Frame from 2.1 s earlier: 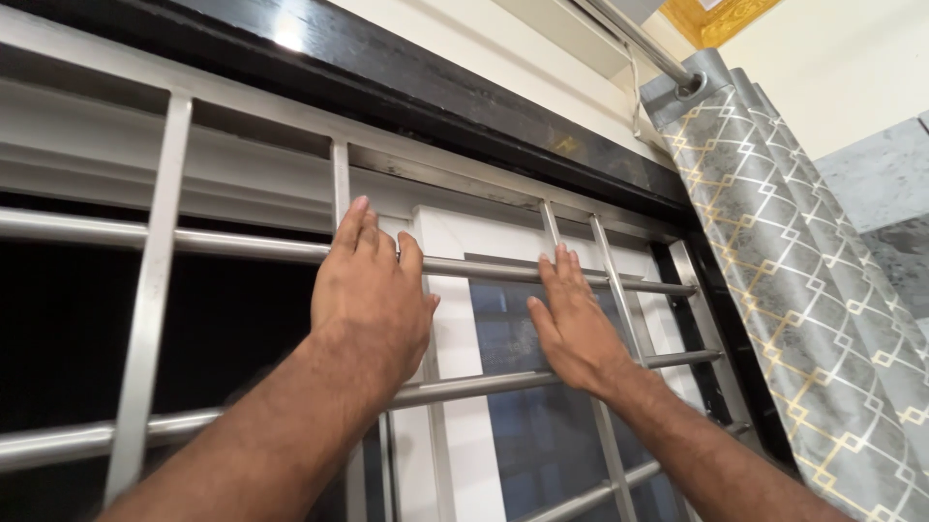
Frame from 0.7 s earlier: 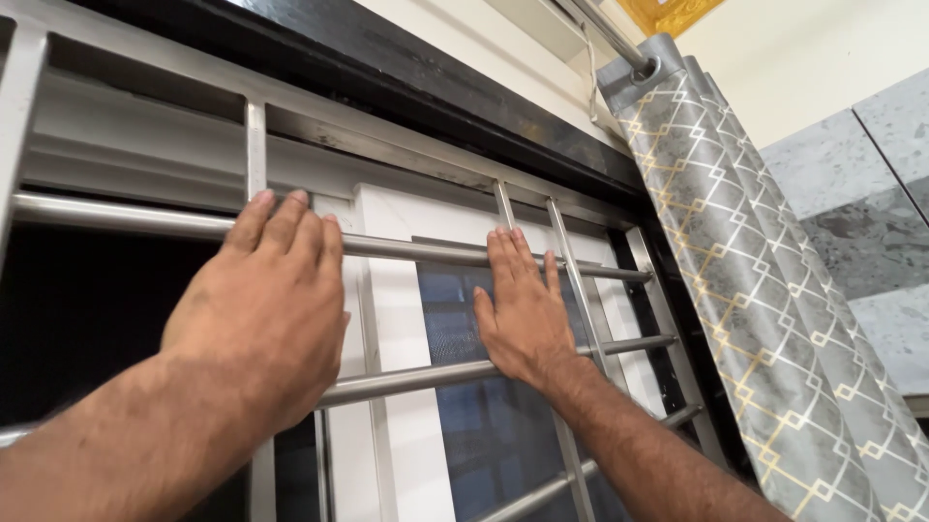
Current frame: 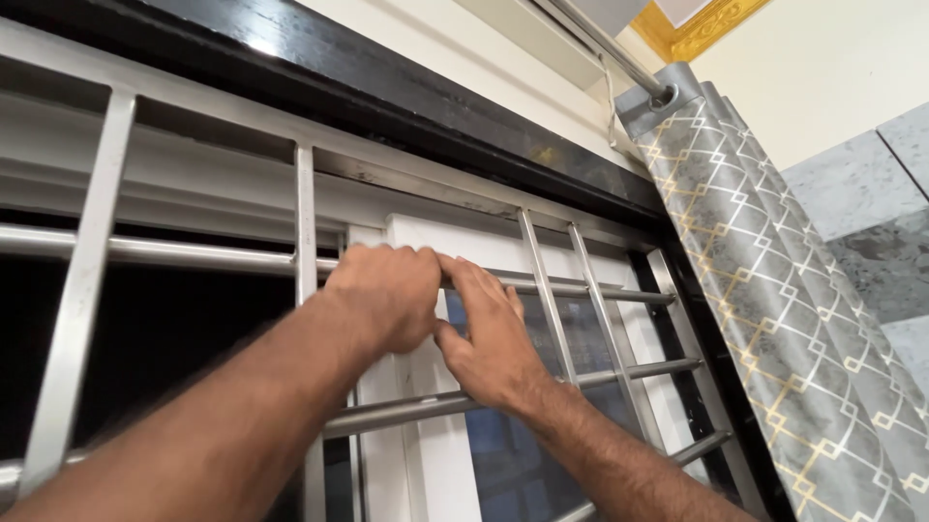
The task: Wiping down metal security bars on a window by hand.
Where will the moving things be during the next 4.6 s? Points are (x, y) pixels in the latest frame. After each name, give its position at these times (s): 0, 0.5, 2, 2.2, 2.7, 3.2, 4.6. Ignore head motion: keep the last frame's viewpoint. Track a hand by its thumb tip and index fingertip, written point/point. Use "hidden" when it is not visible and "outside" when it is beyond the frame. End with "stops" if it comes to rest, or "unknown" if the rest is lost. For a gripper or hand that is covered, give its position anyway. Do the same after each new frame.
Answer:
left hand: (418, 322)/(415, 283) (366, 287)/(324, 195) (358, 264)/(352, 179) (322, 238)/(310, 154) (140, 195)/(81, 85) (304, 207)/(254, 124) (257, 199)/(228, 114)
right hand: (442, 333)/(434, 265) (475, 312)/(506, 262) (409, 278)/(387, 183) (424, 283)/(406, 178) (421, 278)/(439, 181) (364, 234)/(360, 147) (353, 240)/(326, 149)

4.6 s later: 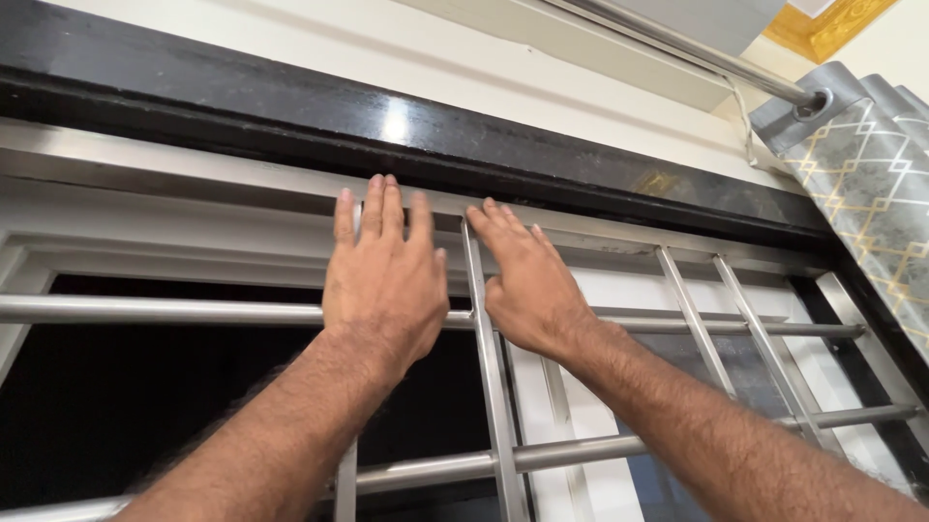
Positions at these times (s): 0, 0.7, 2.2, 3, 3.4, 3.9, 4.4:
left hand: (440, 254)/(415, 191) (472, 258)/(441, 193) (469, 345)/(475, 265) (539, 318)/(533, 246) (575, 305)/(558, 264) (588, 307)/(574, 256) (589, 289)/(567, 235)
right hand: (511, 281)/(482, 207) (527, 287)/(529, 199) (529, 309)/(520, 238) (574, 313)/(552, 258) (583, 308)/(570, 263) (599, 300)/(587, 247) (598, 324)/(601, 270)

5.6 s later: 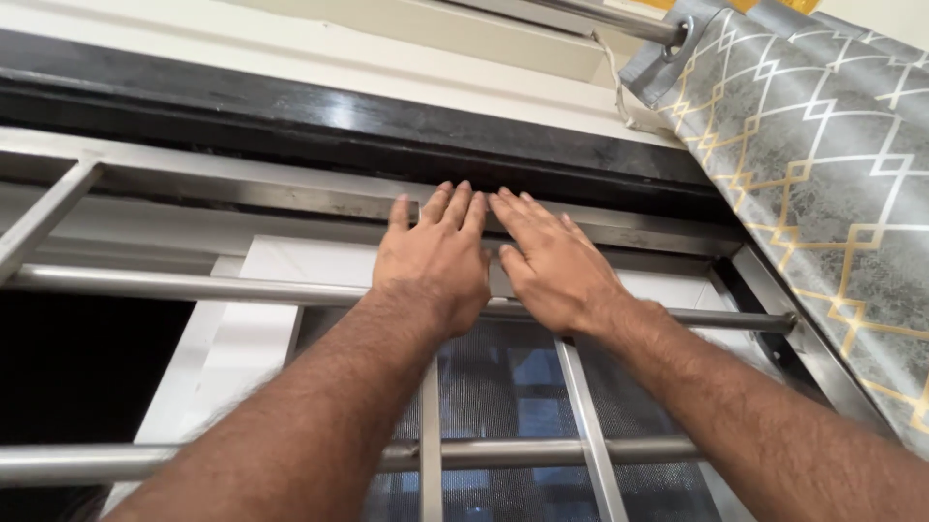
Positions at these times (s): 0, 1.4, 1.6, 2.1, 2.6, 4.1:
left hand: (486, 257)/(476, 194) (431, 211)/(403, 164) (399, 201)/(359, 158) (355, 196)/(299, 150) (423, 201)/(386, 157) (453, 220)/(426, 161)
right hand: (504, 253)/(502, 197) (494, 228)/(496, 181) (497, 227)/(529, 178) (496, 238)/(562, 186) (455, 242)/(483, 174) (485, 226)/(509, 171)

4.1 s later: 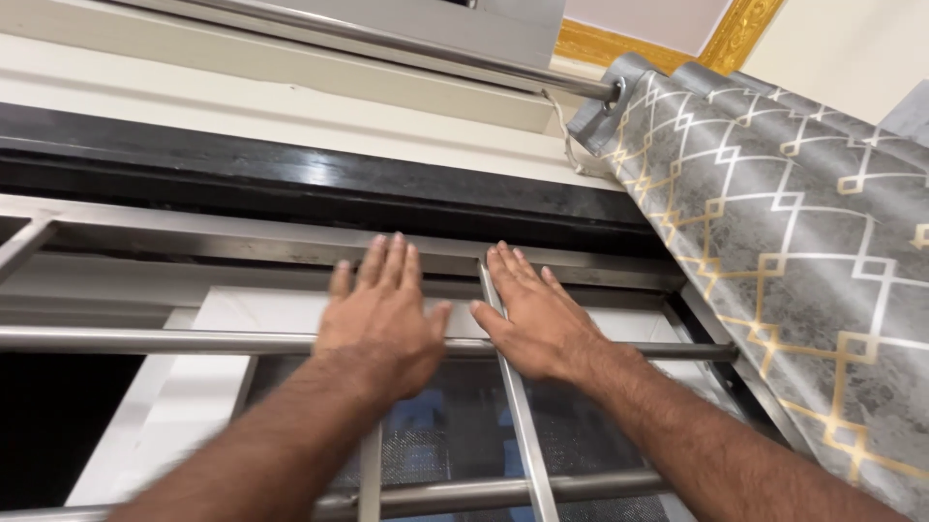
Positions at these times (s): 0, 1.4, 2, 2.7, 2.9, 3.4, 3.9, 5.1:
left hand: (444, 305)/(414, 246) (449, 419)/(393, 335) (438, 383)/(389, 306) (425, 330)/(382, 276) (428, 350)/(387, 306) (436, 409)/(401, 344) (420, 466)/(386, 376) (243, 411)/(247, 321)
right hand: (476, 305)/(495, 247) (491, 396)/(511, 320) (470, 346)/(486, 288) (455, 332)/(472, 289) (459, 351)/(467, 304) (466, 416)/(471, 349) (432, 513)/(434, 421) (258, 398)/(285, 322)

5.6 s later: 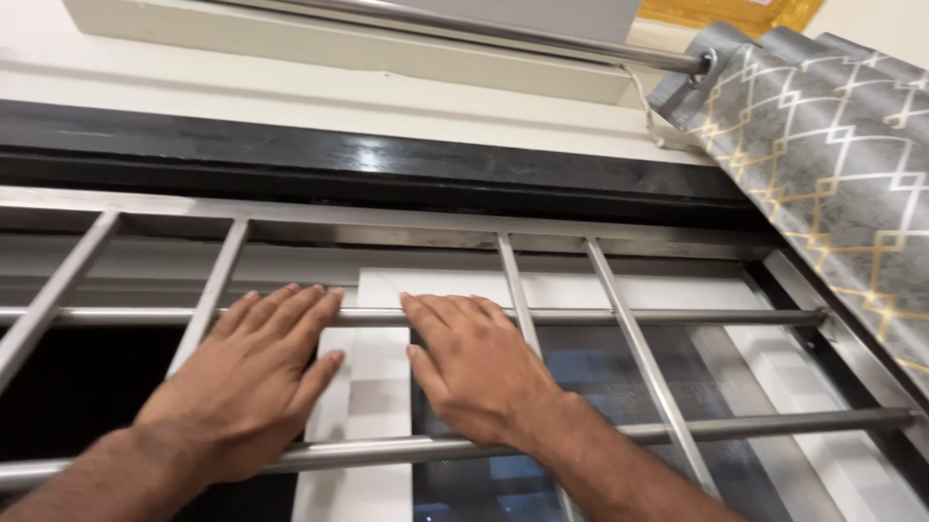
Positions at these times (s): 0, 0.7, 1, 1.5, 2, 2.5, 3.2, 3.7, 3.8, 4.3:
left hand: (336, 360)/(334, 290) (340, 359)/(343, 290) (364, 377)/(393, 307) (312, 343)/(276, 297) (344, 376)/(363, 300) (348, 379)/(373, 307) (324, 407)/(322, 321) (277, 492)/(279, 389) (274, 520)/(277, 412) outside/(375, 452)
right hand: (412, 353)/(410, 298) (417, 347)/(437, 295) (412, 363)/(412, 295) (435, 337)/(468, 303) (420, 361)/(424, 295) (426, 361)/(439, 293) (453, 382)/(487, 315) (462, 455)/(487, 378) (464, 475)/(483, 397) outside/(387, 441)

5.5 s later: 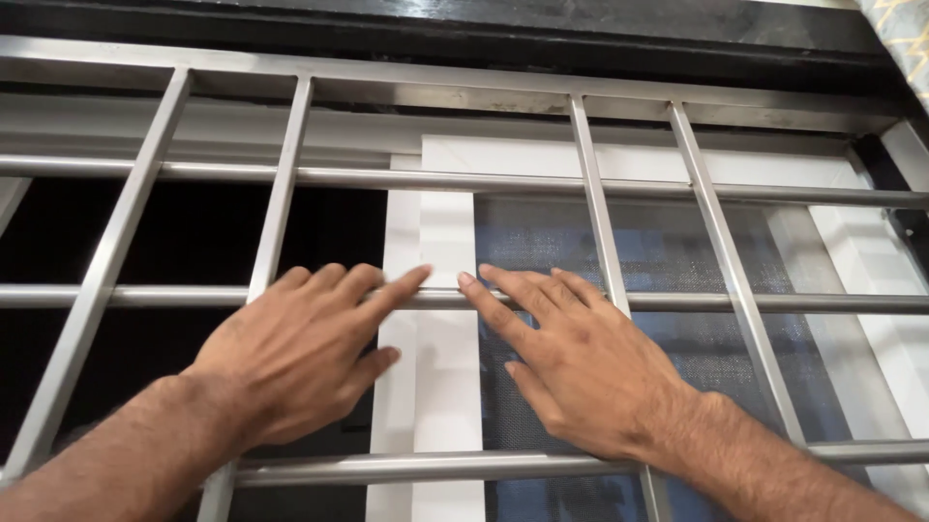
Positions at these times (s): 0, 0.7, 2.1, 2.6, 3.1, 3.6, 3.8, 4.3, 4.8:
left hand: (396, 354)/(405, 276) (329, 314)/(325, 280) (376, 332)/(383, 231) (324, 376)/(293, 283) (307, 443)/(291, 368) outside/(304, 484) outside/(374, 461) outside/(374, 504) outside
right hand: (511, 367)/(465, 276) (547, 319)/(544, 277) (493, 317)/(454, 242) (532, 381)/(563, 285) (537, 439)/(566, 358) outside/(532, 479) outside/(491, 470) outside/(533, 477) outside/(580, 492)

